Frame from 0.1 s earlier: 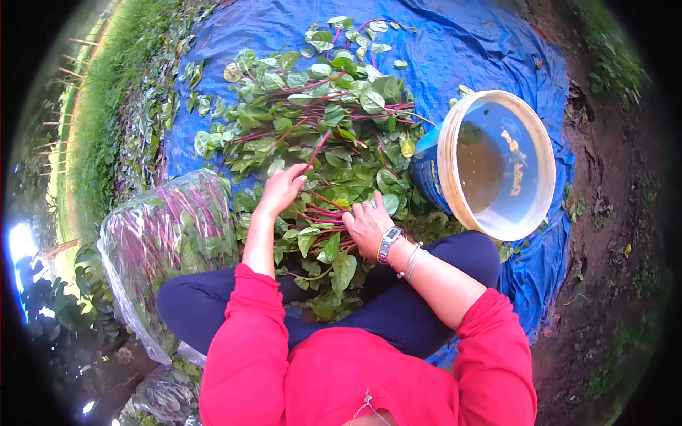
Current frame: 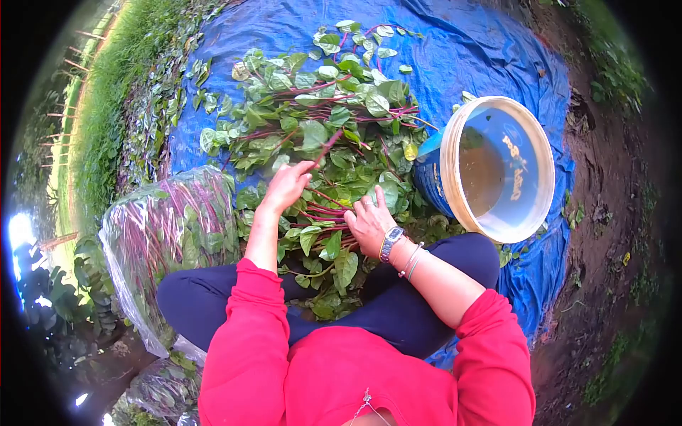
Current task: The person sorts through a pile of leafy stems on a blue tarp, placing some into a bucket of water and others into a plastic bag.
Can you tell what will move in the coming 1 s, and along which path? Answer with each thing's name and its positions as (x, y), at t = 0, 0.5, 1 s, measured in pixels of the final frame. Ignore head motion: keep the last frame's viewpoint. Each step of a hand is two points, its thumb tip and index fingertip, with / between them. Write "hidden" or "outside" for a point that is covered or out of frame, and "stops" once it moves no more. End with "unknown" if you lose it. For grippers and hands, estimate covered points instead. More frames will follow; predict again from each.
left hand: (310, 177)/(315, 169) (327, 165)/(326, 160) (334, 145)/(333, 149)

